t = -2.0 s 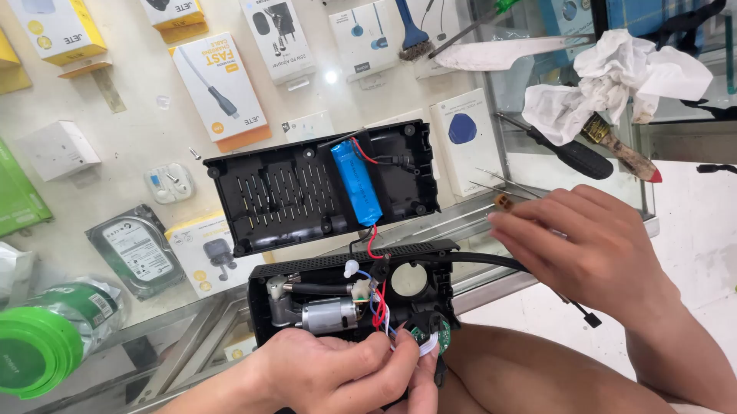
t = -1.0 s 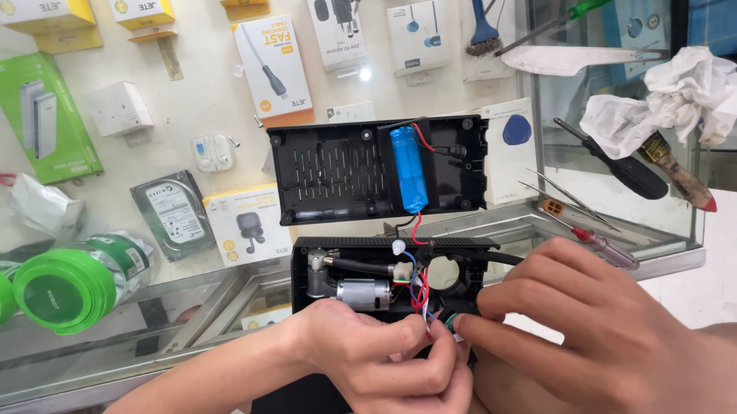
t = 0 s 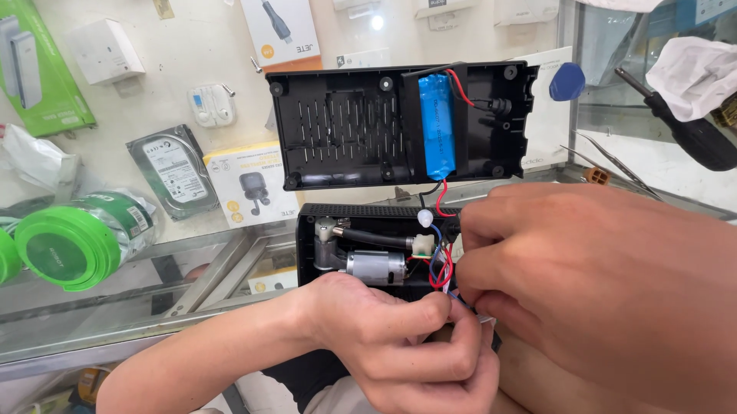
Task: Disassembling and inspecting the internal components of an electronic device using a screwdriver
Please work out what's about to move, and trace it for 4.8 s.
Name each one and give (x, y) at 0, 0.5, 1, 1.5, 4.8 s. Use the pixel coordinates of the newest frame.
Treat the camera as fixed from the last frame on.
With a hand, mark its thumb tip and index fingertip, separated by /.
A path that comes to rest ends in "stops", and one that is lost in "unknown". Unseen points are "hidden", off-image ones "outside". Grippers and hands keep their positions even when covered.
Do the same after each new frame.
left hand: (465, 327)/(474, 339) (466, 337)/(483, 341) (465, 330)/(483, 336) (460, 323)/(480, 335) (454, 344)/(461, 345)
right hand: (498, 305)/(529, 331) (491, 316)/(513, 321) (483, 317)/(504, 319) (482, 306)/(502, 309) unknown

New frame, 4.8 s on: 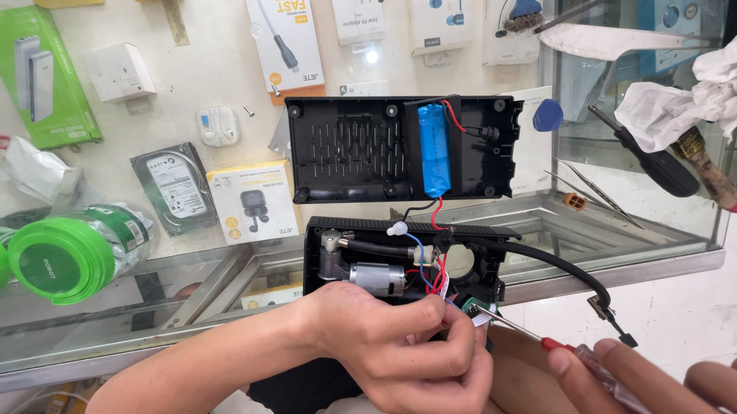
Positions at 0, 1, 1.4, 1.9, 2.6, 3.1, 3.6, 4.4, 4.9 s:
red clear-handled screwdriver: hidden (551, 355) (544, 353) (550, 354) (564, 354) (563, 361) (563, 361) (556, 357) (584, 365)
left hand: (457, 336)/(462, 340) (458, 351)/(464, 346) (463, 363)/(466, 344) (461, 341)/(473, 339) (470, 337)/(473, 342) (467, 336)/(473, 341) (463, 340)/(472, 343) (471, 348)/(473, 341) (480, 337)/(472, 342)

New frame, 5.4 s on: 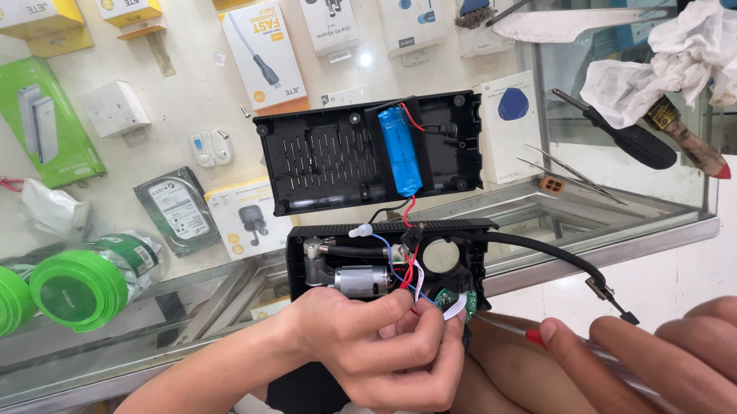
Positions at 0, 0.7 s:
red clear-handled screwdriver: (576, 348) (544, 346)
left hand: (440, 330)/(444, 335) (431, 352)/(441, 327)
right hand: (566, 336)/(549, 324) (543, 330)/(533, 340)

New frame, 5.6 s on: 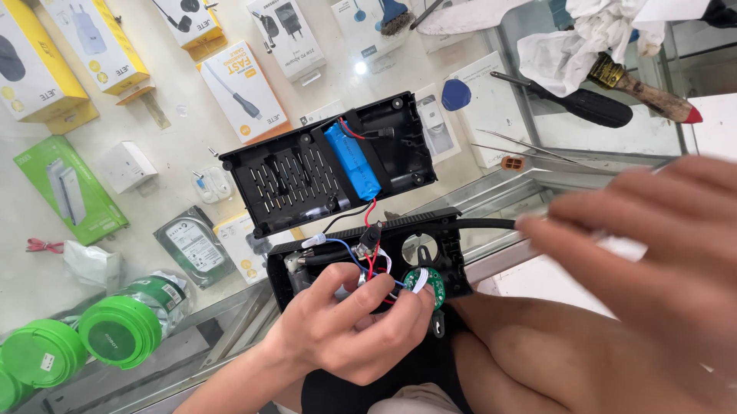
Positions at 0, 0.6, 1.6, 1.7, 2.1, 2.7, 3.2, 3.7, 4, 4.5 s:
red clear-handled screwdriver: hidden (534, 142) hidden hidden hidden (565, 135) stops
round green circuit board with wires: (424, 285) (413, 248) (440, 234) (439, 243) (421, 247) stops
worn white slatted wooden stool: hidden hidden outside outside (412, 345) (419, 309) (439, 321) (451, 362) (450, 350) (444, 361)
left hand: (425, 302)/(428, 295) (423, 294)/(436, 277) outside outside outside/(248, 408) (207, 344)/(206, 329) (212, 346)/(209, 329) outside/(225, 406) (382, 353)/(382, 358) (384, 376)/(385, 382)
right hand: (539, 291)/(534, 224) (542, 148)/(538, 141) unknown

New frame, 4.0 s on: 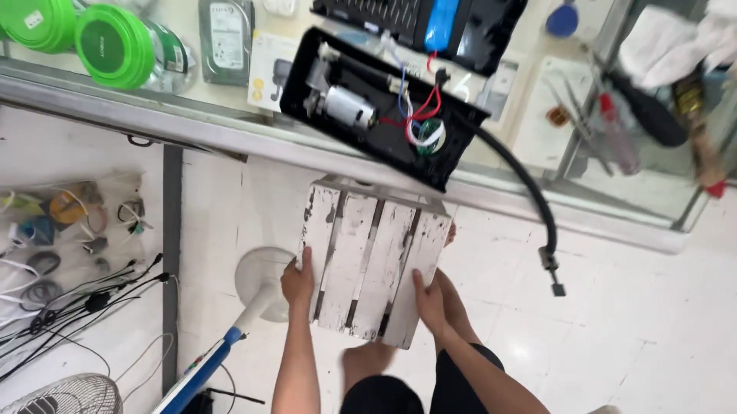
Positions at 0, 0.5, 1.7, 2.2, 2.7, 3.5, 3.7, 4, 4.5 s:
worn white slatted wooden stool: (368, 267) (356, 276) (349, 268) (348, 265) (347, 262) (341, 278) (344, 289) (366, 272) (363, 273)
left hand: (306, 246)/(301, 255) (292, 269)/(288, 277) (286, 276)/(284, 280) unknown
right hand: (419, 268)/(426, 261) (405, 293)/(408, 283) (426, 176)/(428, 173) (410, 171)/(416, 168) (415, 169)/(415, 169) unknown

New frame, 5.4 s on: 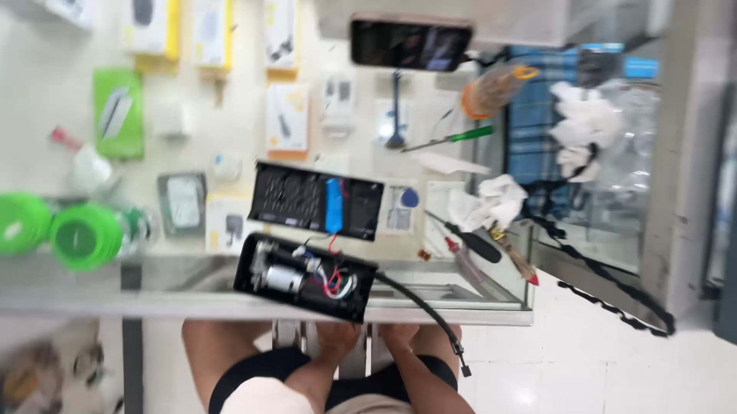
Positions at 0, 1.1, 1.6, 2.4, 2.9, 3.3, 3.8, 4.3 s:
worn white slatted wooden stool: (351, 351) (345, 320) (344, 326) (344, 326) hidden hidden hidden hidden
left hand: (361, 313)/(349, 296) (362, 327)/(347, 325) (329, 354)/(318, 333) (335, 270)/(343, 274) (334, 263)/(342, 272) (337, 257)/(335, 271) stops
right hand: (385, 314)/(398, 305) (396, 289)/(404, 291) (344, 349)/(341, 352) (385, 340)/(385, 341) (389, 322)/(392, 324) (381, 306)/(384, 309) (366, 284)/(367, 283) (363, 279)/(362, 280)

